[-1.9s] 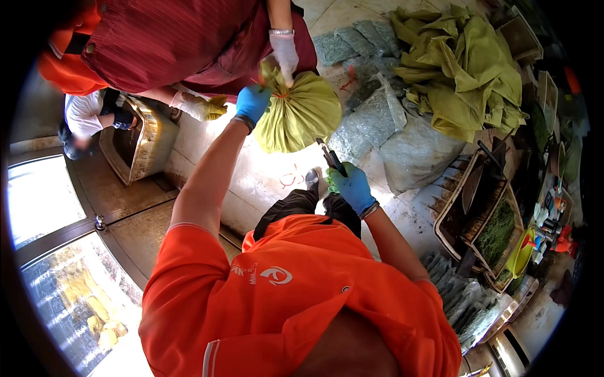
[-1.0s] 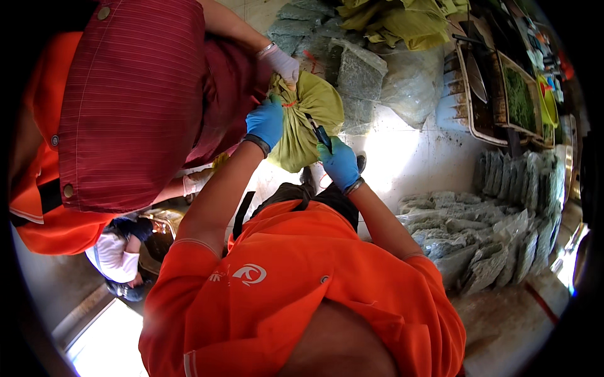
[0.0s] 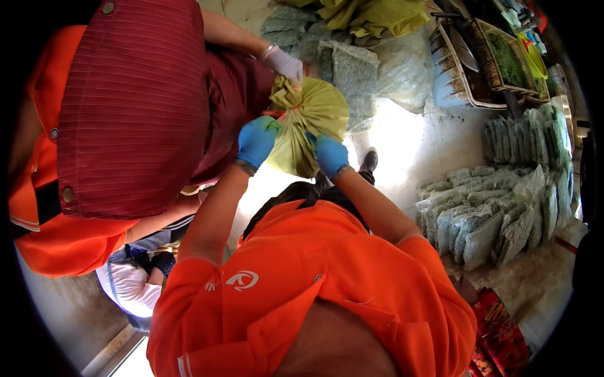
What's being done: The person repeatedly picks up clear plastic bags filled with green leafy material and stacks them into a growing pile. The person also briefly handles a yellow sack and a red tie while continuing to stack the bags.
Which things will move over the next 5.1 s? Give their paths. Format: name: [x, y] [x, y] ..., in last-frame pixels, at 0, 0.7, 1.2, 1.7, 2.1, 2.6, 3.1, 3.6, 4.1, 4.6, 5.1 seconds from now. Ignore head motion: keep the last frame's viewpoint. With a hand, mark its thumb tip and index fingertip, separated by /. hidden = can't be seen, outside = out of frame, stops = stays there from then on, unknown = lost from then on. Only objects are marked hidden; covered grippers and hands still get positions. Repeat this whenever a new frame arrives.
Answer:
black-handled cutter: [311, 139] [410, 143] [446, 115] [510, 54] stops
red tie: [276, 113] [271, 180] [291, 183] [315, 187] [366, 161] [406, 139] [426, 161] [431, 181] [404, 197] [402, 195] [400, 193]
left hand: [277, 125]/[275, 128] [276, 192]/[275, 192] [262, 205]/[262, 205] [373, 166]/[370, 168] [438, 125]/[437, 128] [389, 145]/[380, 139] [374, 191]/[372, 191] [327, 199]/[326, 197] [328, 205]/[325, 205] [315, 237]/[312, 237] [311, 229]/[312, 224]
right hand: [315, 145]/[320, 143] [411, 146]/[409, 142] [464, 108]/[461, 108] [492, 70]/[492, 65] [448, 133]/[443, 131] [436, 123]/[434, 129] [461, 153]/[461, 156] [446, 207]/[453, 203] [432, 235]/[434, 236] [431, 231]/[432, 232] [430, 238]/[431, 241]

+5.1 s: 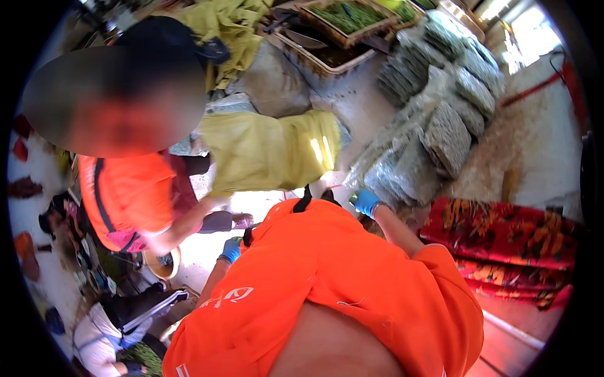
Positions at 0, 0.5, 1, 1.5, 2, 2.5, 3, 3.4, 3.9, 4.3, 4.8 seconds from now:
clear bag of greens: hidden [334, 132] [334, 132] [334, 132] [334, 132] [334, 132] [335, 126] [338, 119] [342, 116] [368, 112] [359, 100]
left hand: [249, 244]/[249, 241] [244, 231]/[248, 233] [251, 206]/[253, 207] [281, 176]/[284, 179] [295, 156]/[287, 151] [322, 122]/[321, 109] [326, 120]/[322, 114] [327, 118]/[318, 119] [340, 104]/[337, 101] [347, 103]/[345, 98] [329, 114]/[324, 114]
right hand: [354, 200]/[358, 203] [354, 211]/[357, 214] [349, 186]/[352, 188] [370, 146]/[373, 150] [341, 154]/[346, 158] [339, 155]/[340, 162] [345, 141]/[347, 143] [352, 122]/[357, 128] [367, 114]/[365, 114] [378, 112]/[377, 116] [358, 130]/[362, 135]

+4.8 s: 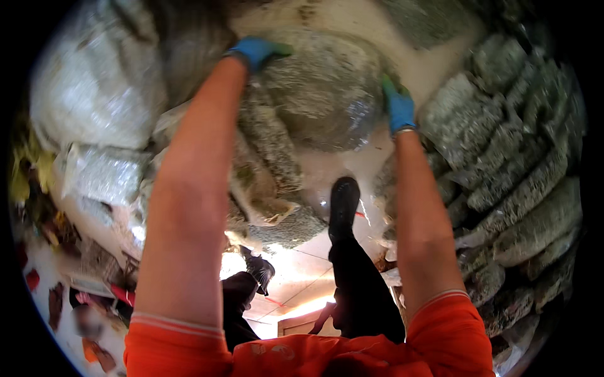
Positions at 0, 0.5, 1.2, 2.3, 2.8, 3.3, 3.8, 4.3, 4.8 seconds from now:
loose clear bag of greens: [326, 90] [330, 21] [104, 166] [104, 166] [104, 166] [104, 166] [104, 166] [95, 164] [114, 176]
clear bag of greens: [272, 137] [272, 137] [271, 133] [456, 6] outside outside outside hidden hidden
clear bag of greens: [253, 184] [253, 184] [253, 184] [259, 151] [254, 159] [259, 140] [275, 40] [345, 8] outside
left hand: [296, 50]/[280, 47] [265, 15]/outside [158, 160]/[136, 123] [224, 107]/[213, 85] [223, 107]/[211, 83] [223, 106]/[203, 78] [214, 153]/[187, 109] [79, 224]/[81, 202] [141, 236]/[118, 226]
right hand: [391, 80]/[396, 82] [503, 42]/[501, 33] [281, 144]/[296, 114] [425, 11]/[417, 8] [363, 43]/[367, 36] [251, 157]/[264, 142] [267, 148]/[255, 69] [57, 255]/[36, 223] [206, 175]/[229, 156]

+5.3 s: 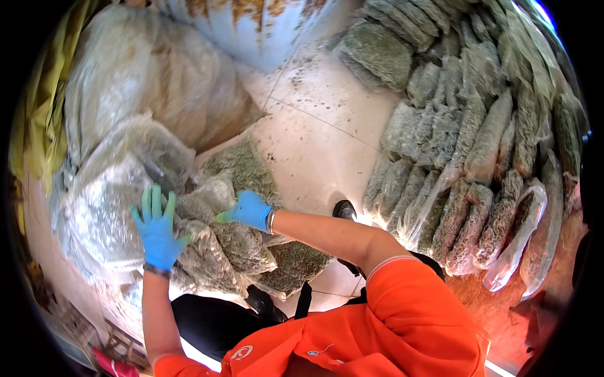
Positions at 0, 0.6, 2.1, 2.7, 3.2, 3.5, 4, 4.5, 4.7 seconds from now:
clear bag of greens: [231, 226] [385, 42] [387, 53] stops
clear bag of greens: [241, 174] [241, 174] [340, 112] [344, 115] [344, 115] [344, 115] hidden hidden hidden
clear bag of greens: [206, 259] [206, 259] [206, 259] [211, 249] [220, 235] [295, 140] [347, 111] [346, 104] [358, 113]
left hand: [188, 236]/[170, 195] [193, 229]/[194, 201] [210, 229]/[197, 207] [190, 210]/[192, 205] [173, 210]/[178, 187] [181, 213]/[184, 179] [212, 213]/[207, 180] [328, 130]/[323, 129] [330, 100]/[324, 95]
right hand: [220, 219]/[237, 213] [419, 50]/[414, 51] [338, 103]/[340, 91] [211, 221]/[214, 205] [225, 210]/[228, 203] [318, 127]/[315, 118] [398, 113]/[393, 114] [368, 106]/[387, 91] [373, 109]/[388, 107]

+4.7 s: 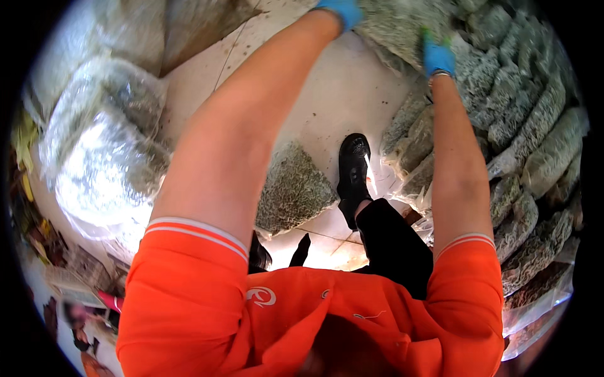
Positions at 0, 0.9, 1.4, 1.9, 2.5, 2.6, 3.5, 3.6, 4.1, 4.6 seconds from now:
clear bag of greens: [401, 28] outside outside hidden hidden hidden hidden hidden hidden hidden
clear bag of greens: [293, 188] [291, 215] [316, 90] outside outside outside outside outside hidden hidden
clear bag of greens: hidden hidden hidden hidden [154, 184] [154, 184] [148, 177] [140, 163] outside outside
left hand: [361, 7]/outside [251, 217]/[257, 191] [232, 96]/[240, 68] [385, 19]/outside [117, 211]/[117, 208] [129, 191]/[126, 192] [137, 194]/[122, 178] [126, 183]/[110, 166] outside [120, 174]/[104, 164]
right hand: [419, 31]/[438, 35] [317, 214]/[315, 193] [400, 115]/[417, 81] [409, 20]/outside [220, 98]/[221, 72] [171, 174]/[180, 149] [152, 182]/[151, 159] [144, 167]/[141, 139] outside outside

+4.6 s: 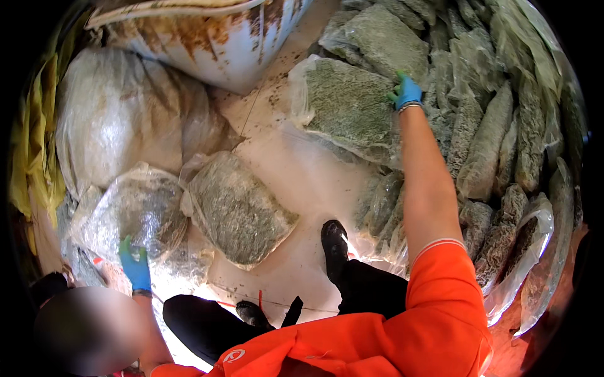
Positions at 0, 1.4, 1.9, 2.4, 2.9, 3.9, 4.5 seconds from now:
clear bag of greens: [347, 106] hidden hidden hidden hidden [306, 125] [306, 125]
clear bag of greens: hidden [209, 323] [137, 318] [142, 308] [154, 310] [181, 308] [129, 310]
left hand: [143, 250]/[130, 238] [206, 327]/[188, 324] [147, 323]/[156, 321] [146, 315]/[155, 317] [163, 322]/[166, 319] [183, 326]/[187, 319] [135, 353]/[135, 345]
right hand: [401, 70]/[403, 75] [225, 314]/[230, 301] [130, 314]/[111, 304] [128, 294]/[121, 274] [158, 301]/[148, 283] [166, 311]/[166, 287] [134, 317]/[121, 272]

